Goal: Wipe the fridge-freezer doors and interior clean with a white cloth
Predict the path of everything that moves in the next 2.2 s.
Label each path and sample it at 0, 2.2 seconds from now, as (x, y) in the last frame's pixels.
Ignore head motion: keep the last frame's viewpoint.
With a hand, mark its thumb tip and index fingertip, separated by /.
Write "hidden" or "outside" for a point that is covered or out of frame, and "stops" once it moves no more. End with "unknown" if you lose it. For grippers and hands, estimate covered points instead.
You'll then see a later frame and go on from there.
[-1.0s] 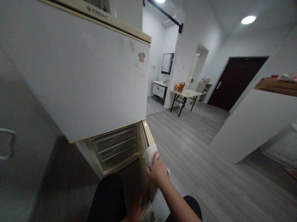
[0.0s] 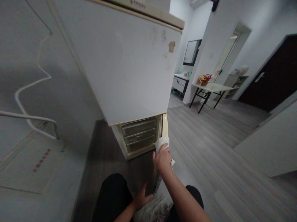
white cloth: (162, 144) (191, 201)
small white freezer door: (162, 159) (139, 138)
left hand: (151, 195)/(151, 184) (125, 158)/(124, 161)
right hand: (156, 151)/(167, 143) (195, 196)/(186, 199)

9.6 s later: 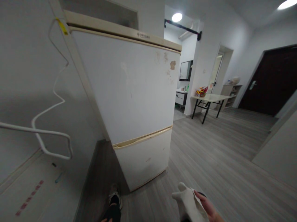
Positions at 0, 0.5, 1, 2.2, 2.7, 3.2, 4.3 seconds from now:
white cloth: (189, 204) (188, 205) (189, 203) (182, 207) (193, 207) (191, 205) (186, 215)
small white freezer door: (145, 159) (145, 159) (145, 159) (145, 159) (145, 159) (144, 159) (174, 182)
large white fridge door: (134, 93) (134, 93) (134, 93) (140, 95) (232, 107) stops
right hand: (191, 191)/(186, 197) (189, 190)/(182, 198) (191, 191)/(183, 198) (182, 189)/(176, 199) (195, 194)/(189, 200) (195, 192)/(190, 200) (188, 189)/(180, 196)

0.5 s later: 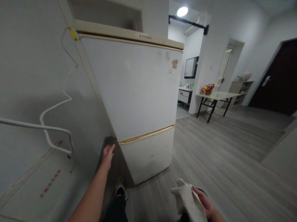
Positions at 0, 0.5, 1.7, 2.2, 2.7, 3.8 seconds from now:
white cloth: (188, 200) (189, 199) (182, 202) (194, 203) (191, 200) (186, 210)
small white freezer door: (148, 155) (148, 155) (148, 155) (148, 155) (147, 155) (176, 178)
large white fridge door: (138, 93) (138, 93) (141, 95) (222, 107) stops
right hand: (190, 187)/(183, 193) (192, 187)/(184, 194) (183, 186)/(177, 194) (196, 191)/(189, 196) (195, 189)/(190, 196) (188, 186)/(181, 192)

